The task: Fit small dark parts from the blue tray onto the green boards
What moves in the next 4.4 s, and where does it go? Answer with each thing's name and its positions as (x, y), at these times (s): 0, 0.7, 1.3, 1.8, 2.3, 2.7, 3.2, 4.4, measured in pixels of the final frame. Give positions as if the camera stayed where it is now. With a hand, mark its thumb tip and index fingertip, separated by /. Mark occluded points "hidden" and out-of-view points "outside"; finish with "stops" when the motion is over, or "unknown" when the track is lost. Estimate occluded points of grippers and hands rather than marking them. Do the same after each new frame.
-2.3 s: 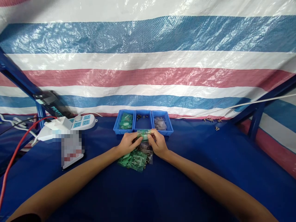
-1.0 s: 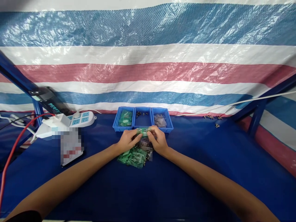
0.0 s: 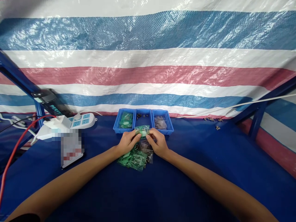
left hand: (140, 135)/(139, 139) (138, 133)/(139, 132) (140, 134)/(138, 138) (141, 134)/(140, 138) (140, 134)/(141, 138) (142, 136)/(141, 136) (142, 137)/(137, 143) (142, 137)/(142, 134)

